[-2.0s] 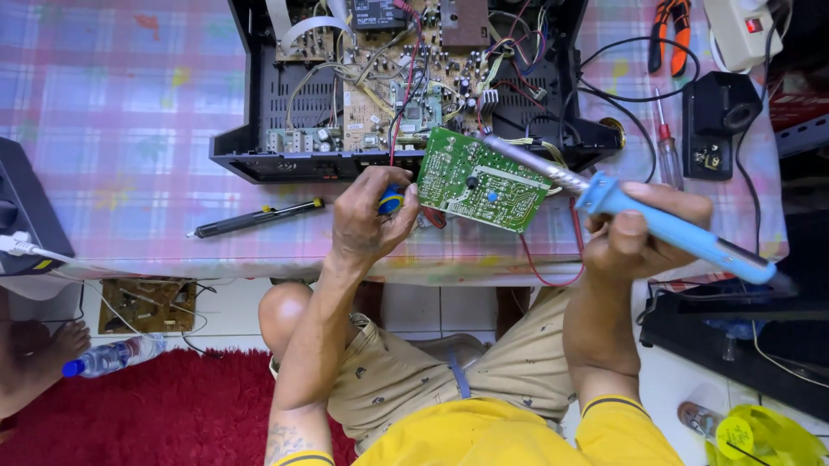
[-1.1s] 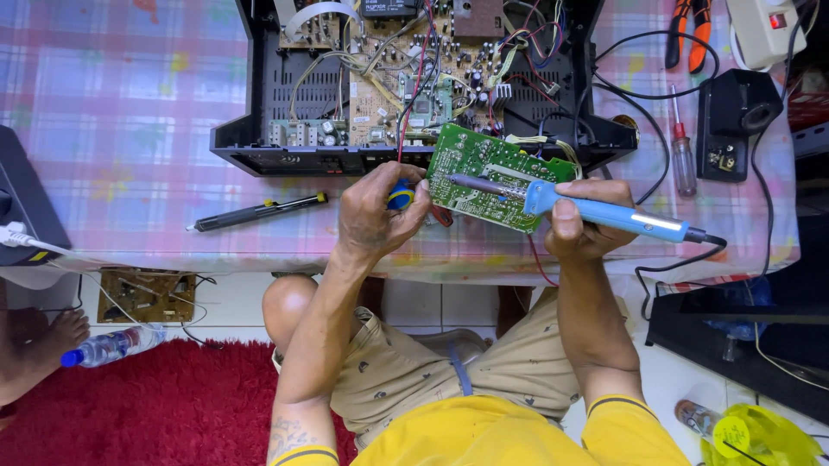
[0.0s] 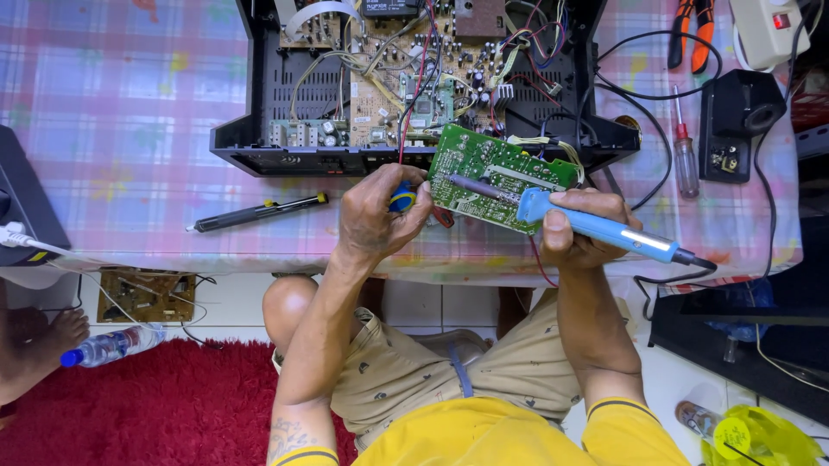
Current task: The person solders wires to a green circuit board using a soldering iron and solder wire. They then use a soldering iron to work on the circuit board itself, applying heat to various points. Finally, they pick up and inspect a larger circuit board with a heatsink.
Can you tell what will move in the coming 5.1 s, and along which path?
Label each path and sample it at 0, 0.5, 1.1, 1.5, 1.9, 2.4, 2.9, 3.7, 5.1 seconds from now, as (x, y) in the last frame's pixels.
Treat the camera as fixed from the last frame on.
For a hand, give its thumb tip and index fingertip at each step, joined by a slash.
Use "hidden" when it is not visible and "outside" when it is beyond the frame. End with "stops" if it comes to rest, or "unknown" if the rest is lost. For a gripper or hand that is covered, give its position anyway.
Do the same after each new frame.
blue soldering iron: (553, 212) (551, 215) (552, 215) (550, 217) (550, 217) (542, 231) (542, 230) (561, 239) (536, 242)
right hand: (551, 206)/(560, 203) (547, 207)/(557, 208) (549, 209)/(559, 208) (545, 210)/(559, 213) (549, 211)/(562, 222) (536, 225)/(548, 234) (540, 236)/(553, 230) (560, 250)/(569, 235) (529, 256)/(540, 241)

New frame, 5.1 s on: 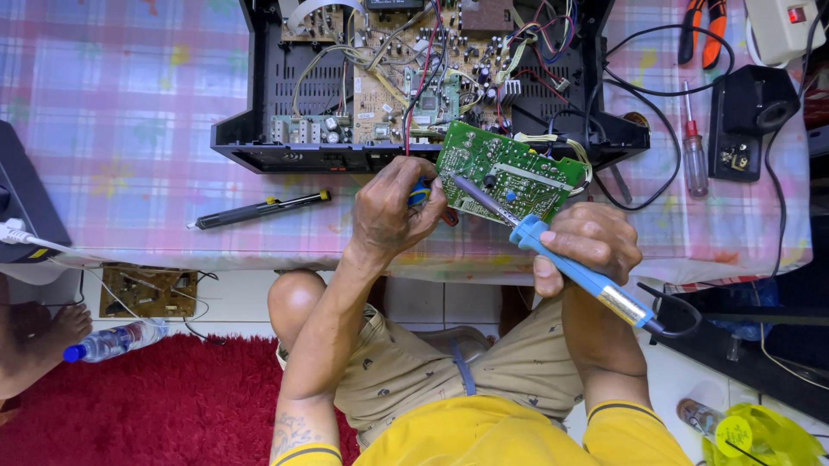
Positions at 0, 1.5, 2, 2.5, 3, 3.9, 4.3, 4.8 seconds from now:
blue soldering iron: (541, 243) (542, 243) (568, 250) (565, 244) (493, 218) (519, 212) (532, 210) (556, 253)
blue solder wire spool: (418, 193) (422, 192) (413, 192) (404, 200) (435, 252) (447, 245) (438, 246) (380, 203)
left hand: (435, 181)/(433, 181) (439, 178)/(437, 179) (432, 176)/(430, 176) (429, 192)/(427, 193) (469, 254)/(463, 244) (464, 251)/(460, 229) (469, 255)/(467, 231) (410, 186)/(406, 190)
right hand: (534, 258)/(546, 242) (537, 260)/(545, 242) (568, 265)/(572, 249) (561, 261)/(572, 243) (485, 248)/(465, 240) (500, 228)/(487, 232) (517, 225)/(505, 229) (549, 269)/(557, 253)

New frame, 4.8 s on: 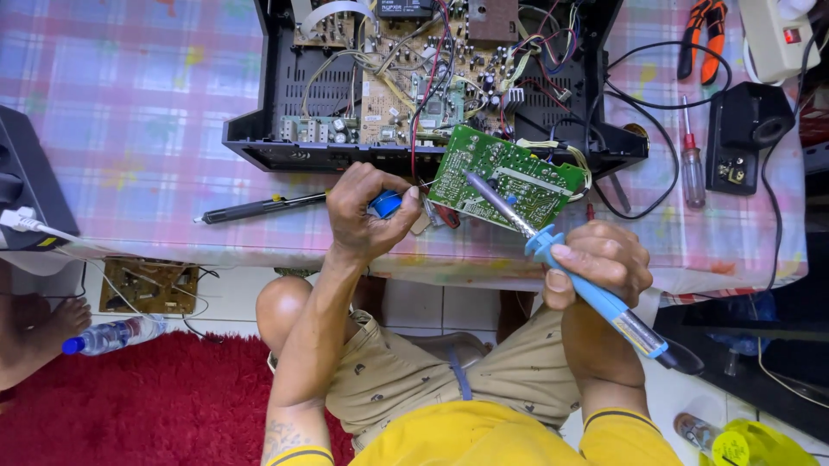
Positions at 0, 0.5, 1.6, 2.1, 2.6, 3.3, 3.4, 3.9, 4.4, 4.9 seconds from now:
blue soldering iron: (557, 255) (542, 246) (536, 241) (539, 243) (535, 242) (547, 244) (549, 246) (669, 239) (743, 225) outside
blue solder wire spool: (386, 203) (392, 198) (394, 196) (395, 196) (395, 197) (396, 196) (393, 197) (383, 208) (351, 218) (355, 214)
left hand: (416, 187)/(412, 191) (424, 181)/(418, 188) (425, 179)/(419, 187) (425, 178)/(419, 187) (424, 179)/(418, 188) (426, 180)/(420, 186) (425, 179)/(419, 186) (413, 196)/(406, 194) (372, 217)/(359, 207) (368, 213)/(357, 207)
right hand: (550, 271)/(558, 256) (543, 252)/(545, 246) (533, 247)/(537, 240) (538, 250)/(542, 243) (531, 250)/(536, 241) (544, 254)/(549, 244) (547, 254)/(551, 244) (686, 250)/(689, 241) (768, 239)/(767, 220) outside/(811, 198)

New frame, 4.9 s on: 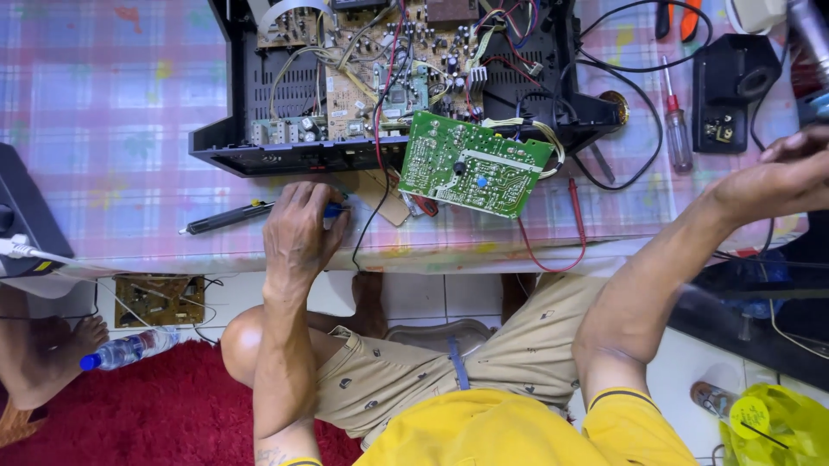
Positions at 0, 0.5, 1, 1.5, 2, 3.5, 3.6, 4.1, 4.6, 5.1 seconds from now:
blue soldering iron: (819, 91) outside outside (824, 111) (828, 124) hidden hidden (776, 132) (764, 138) (764, 138)
blue solder wire spool: (333, 210) (347, 201) (349, 202) hidden hidden (331, 201) stops
green and brown circuit board: (473, 166) (473, 166) (473, 166) (473, 166) (473, 166) (473, 166) (473, 166) (473, 166) (473, 166) (462, 153)
left hand: (343, 208)/(330, 203) (367, 201)/(342, 194) (375, 182)/(365, 188) (396, 170)/(387, 181) (393, 172)/(384, 182) (410, 258)/(391, 254) (380, 242)/(360, 247) (419, 223)/(400, 217) (420, 212)/(399, 209) (408, 209)/(393, 209)
right hand: outside/(794, 149) outside unknown

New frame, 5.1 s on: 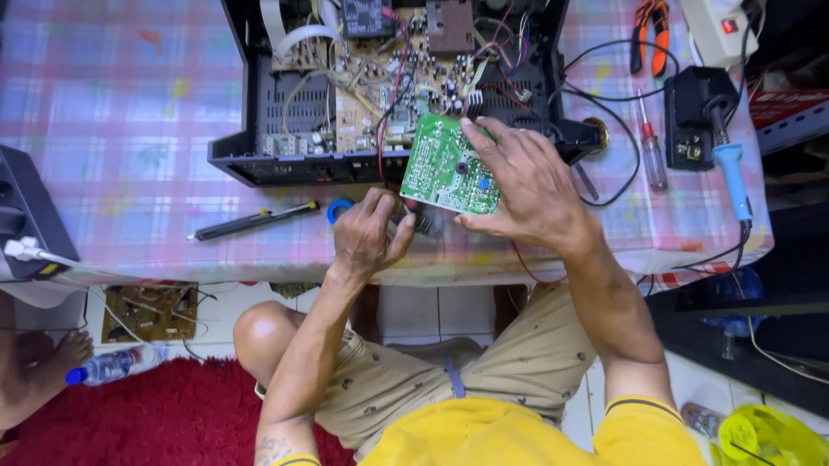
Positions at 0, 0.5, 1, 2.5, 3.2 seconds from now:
green and brown circuit board: (464, 166) (501, 71) (575, 62) (584, 80) (573, 100)
finned metal heatsink: (417, 223) (398, 210) (551, 69) outside hidden
left hand: (413, 217)/(398, 218) (359, 187)/(375, 203) (560, 153)/(521, 0) (614, 49)/outside outside
right hand: (458, 219)/(462, 122) (541, 83)/(493, 49) (582, 121)/(605, 54) (636, 92)/(583, 54) (626, 83)/(579, 67)

